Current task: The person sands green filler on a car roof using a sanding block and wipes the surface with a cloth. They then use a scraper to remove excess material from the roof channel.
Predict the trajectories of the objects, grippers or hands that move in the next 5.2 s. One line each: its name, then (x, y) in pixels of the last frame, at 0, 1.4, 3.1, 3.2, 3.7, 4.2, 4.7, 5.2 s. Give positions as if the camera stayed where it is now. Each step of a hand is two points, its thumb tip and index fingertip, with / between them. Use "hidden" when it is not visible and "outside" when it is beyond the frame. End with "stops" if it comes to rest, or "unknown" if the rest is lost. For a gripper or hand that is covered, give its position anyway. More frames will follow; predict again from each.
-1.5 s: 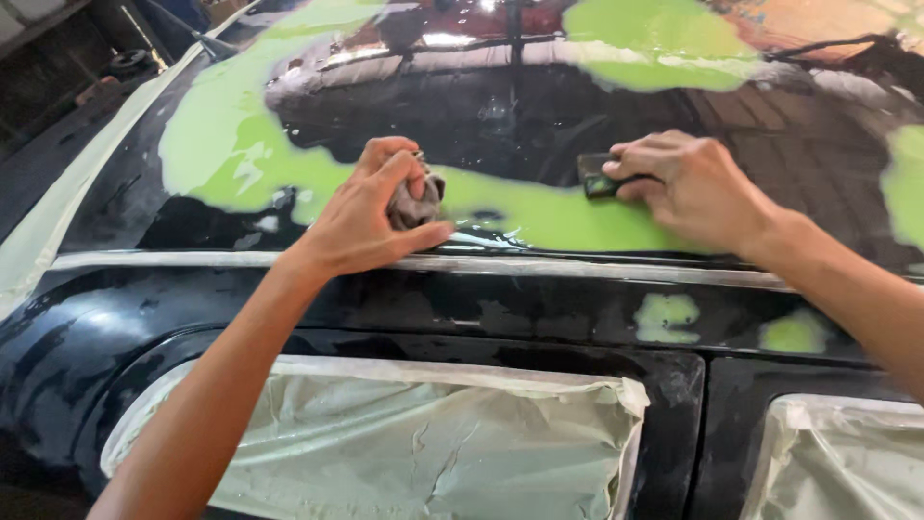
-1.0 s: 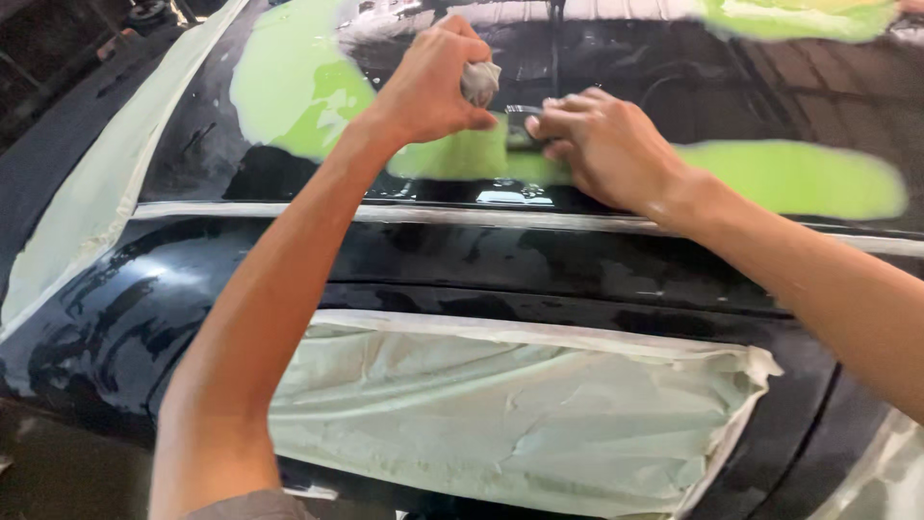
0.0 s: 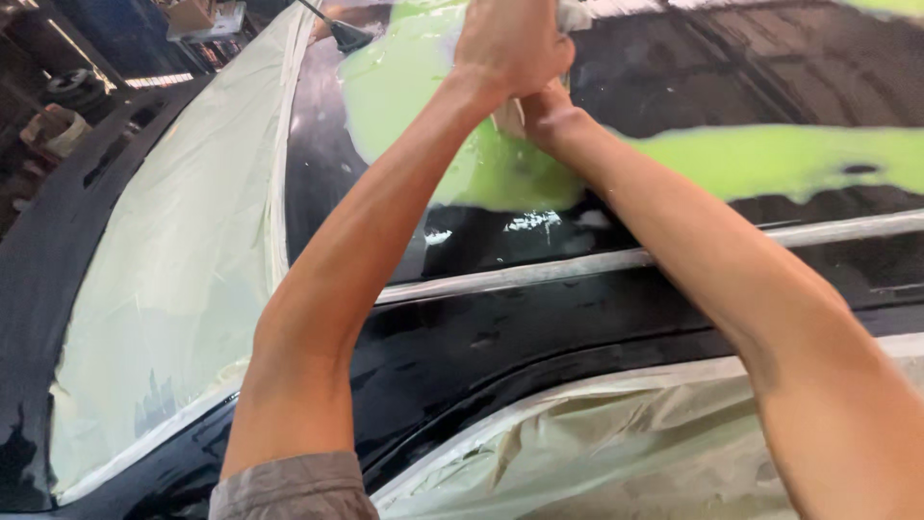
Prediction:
grey wiping cloth: (575, 14) (363, 150) (327, 155) (372, 161) (376, 76) (393, 37) (346, 50) (317, 55)
dark sandpaper-wrapped sanding block: (508, 118) (437, 193) (364, 307) (380, 227) (369, 202) (337, 195) (336, 202) (336, 209)
left hand: (558, 42)/(546, 24) (371, 146)/(348, 125) (348, 146)/(325, 137) (388, 163)/(354, 136) (366, 92)/(356, 77) (387, 49)/(380, 47) (342, 60)/(333, 27) unknown
right hand: (500, 101)/(494, 75) (479, 194)/(458, 182) (400, 305)/(376, 295) (405, 238)/(394, 232) (389, 211)/(380, 204) (368, 203)/(350, 193) (330, 87)/(323, 58) (374, 196)/(349, 189)

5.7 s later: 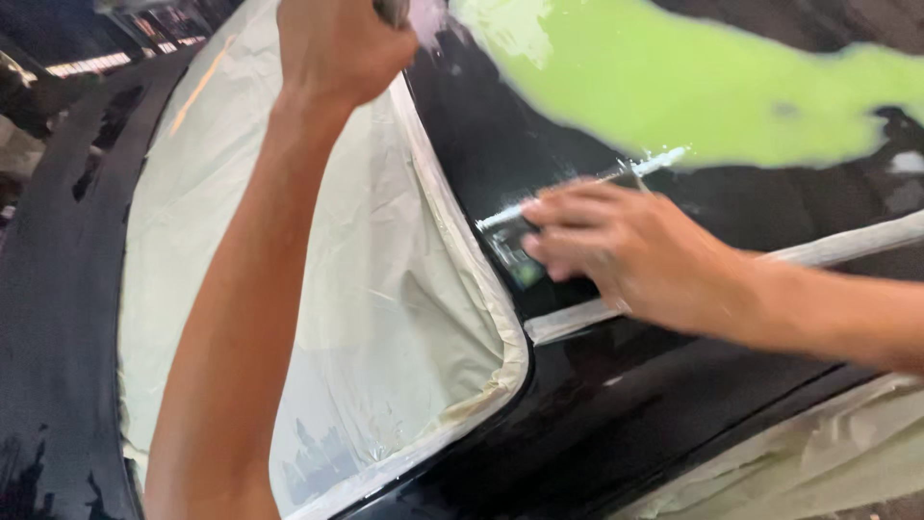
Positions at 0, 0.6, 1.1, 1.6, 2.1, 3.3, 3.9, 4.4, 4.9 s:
grey wiping cloth: (391, 12) (434, 104) (530, 71) (504, 106) (514, 124) (526, 142) (529, 140) (533, 130) (526, 132)
dark sandpaper-wrapped sanding block: (517, 248) (548, 186) (607, 164) (636, 302) (608, 130) (625, 94) (652, 65) outside outside
left hand: (399, 36)/(384, 16) (441, 126)/(424, 79) (529, 91)/(518, 51) (515, 123)/(499, 87) (523, 138)/(510, 105) (520, 149)/(512, 118) (527, 149)/(521, 119) (533, 143)/(524, 109) (527, 144)/(516, 112)
right hand: (568, 233)/(542, 227) (602, 183)/(580, 181) (659, 177)/(643, 164) (706, 293)/(670, 288) (648, 126)/(632, 120) (652, 74)/(639, 63) (682, 53)/(669, 37) outside outside

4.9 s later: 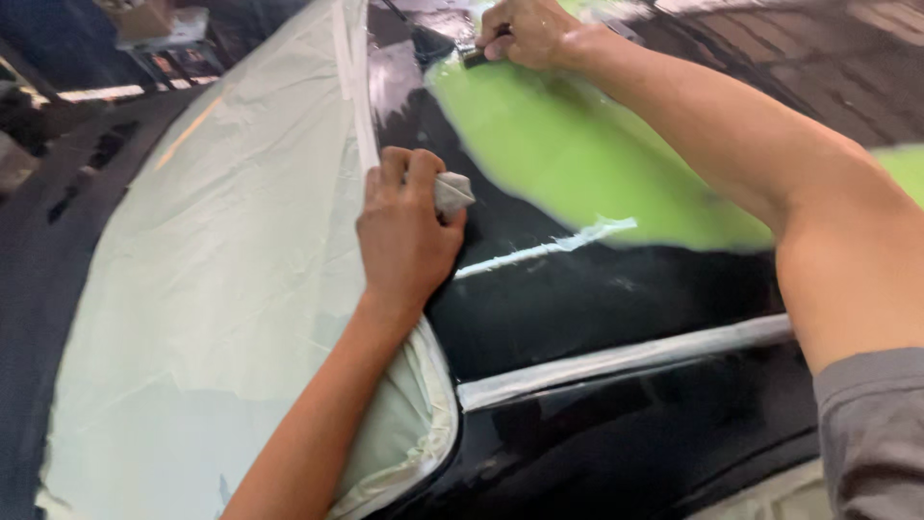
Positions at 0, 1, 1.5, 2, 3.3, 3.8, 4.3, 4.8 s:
grey wiping cloth: (452, 194) (472, 207) (474, 194) (521, 163) hidden (783, 108) (841, 74) (829, 84)
dark sandpaper-wrapped sanding block: (476, 56) (669, 143) (610, 178) (570, 167) (617, 146) (692, 245) (721, 255) (530, 160)
left hand: (456, 203)/(440, 175) (464, 215)/(461, 184) (477, 198)/(469, 171) (531, 168)/(514, 138) (586, 179)/(573, 140) (638, 276)/(644, 236) (648, 271)/(658, 244) (478, 186)/(475, 157)
right hand: (494, 54)/(485, 47) (693, 138)/(677, 104) (646, 179)/(650, 173) (594, 156)/(590, 147) unknown

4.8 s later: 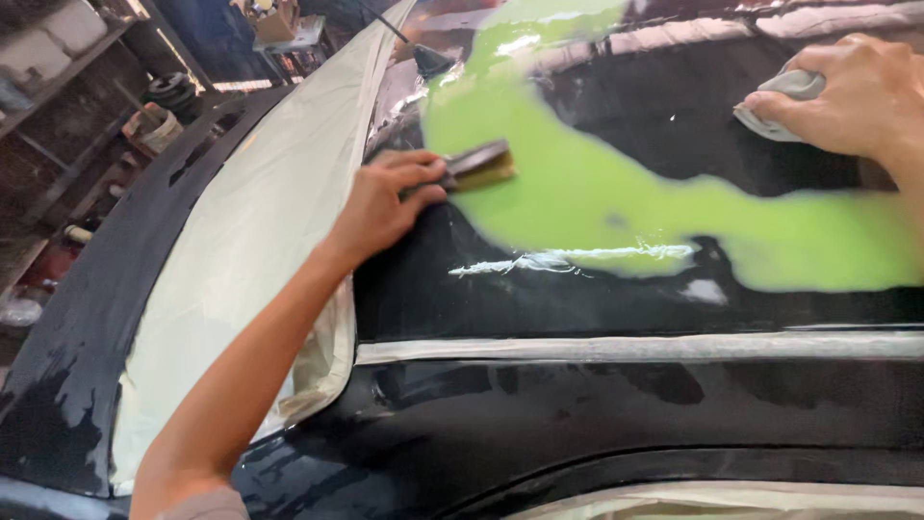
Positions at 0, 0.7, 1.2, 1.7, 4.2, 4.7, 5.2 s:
grey wiping cloth: (780, 104) (733, 107) hidden hidden hidden outside (719, 196)
dark sandpaper-wrapped sanding block: (475, 168) (503, 239) (193, 413) (139, 507) outside outside (830, 80)
left hand: (429, 186)/(428, 163) (464, 273)/(466, 239) (170, 475)/(139, 454) outside outside (901, 196)/(882, 163) (811, 146)/(794, 108)
right hand: (757, 108)/(795, 87) (727, 106)/(749, 111) (802, 171)/(809, 153) (819, 207)/(821, 187) unknown

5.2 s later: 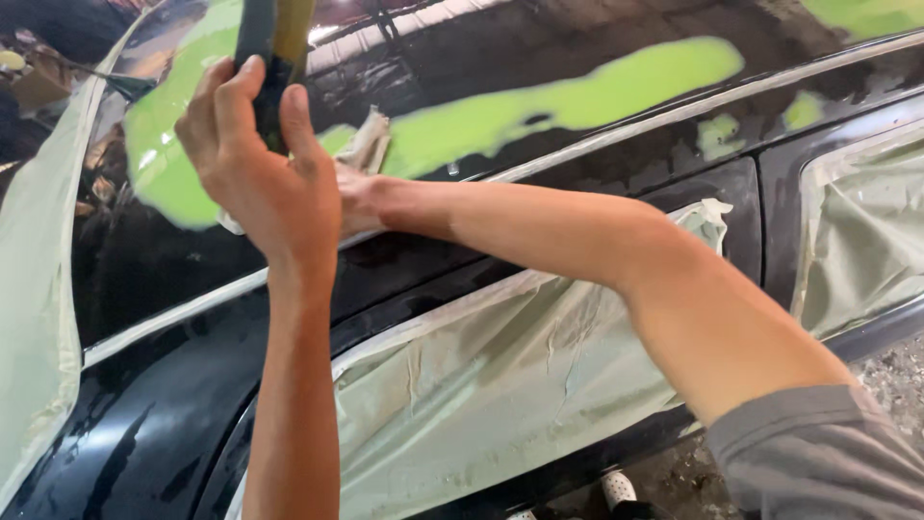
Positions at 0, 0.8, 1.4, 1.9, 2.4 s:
grey wiping cloth: (364, 147) outside outside outside outside
dark sandpaper-wrapped sanding block: (274, 51) (552, 1) (599, 11) outside outside
left hand: (298, 100)/(262, 75) (537, 41)/(526, 19) (587, 45)/(576, 21) (531, 28)/(520, 8) (541, 30)/(532, 9)
right hand: (279, 211)/(256, 175) outside outside unknown

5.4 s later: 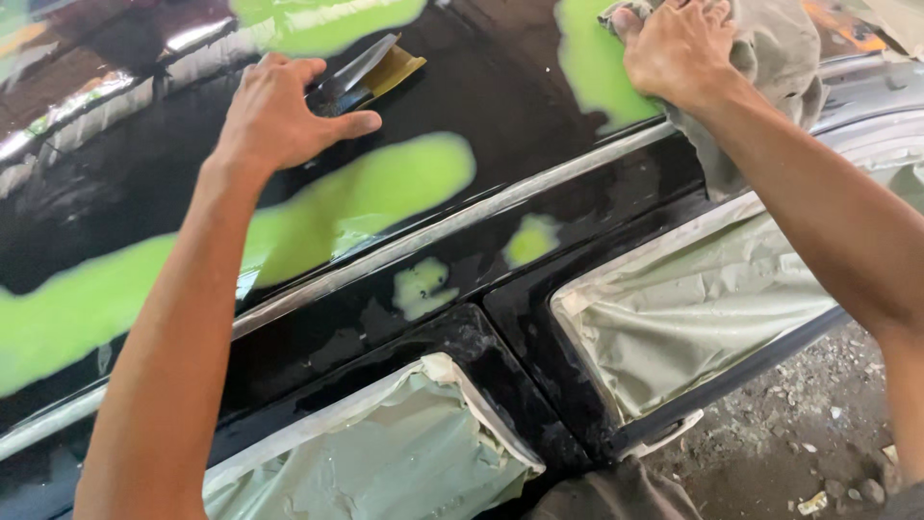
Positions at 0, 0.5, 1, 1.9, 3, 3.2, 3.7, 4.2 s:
grey wiping cloth: (758, 79) (762, 62) (765, 49) outside (110, 110) outside outside (30, 247)
dark sandpaper-wrapped sanding block: (365, 77) (354, 76) (355, 95) (330, 63) outside (70, 114) (61, 178) outside
left hand: (373, 130)/(312, 62) (350, 109)/(313, 71) (350, 132)/(313, 95) (325, 99)/(281, 63) outside (97, 188)/outside (74, 225)/(8, 204) outside

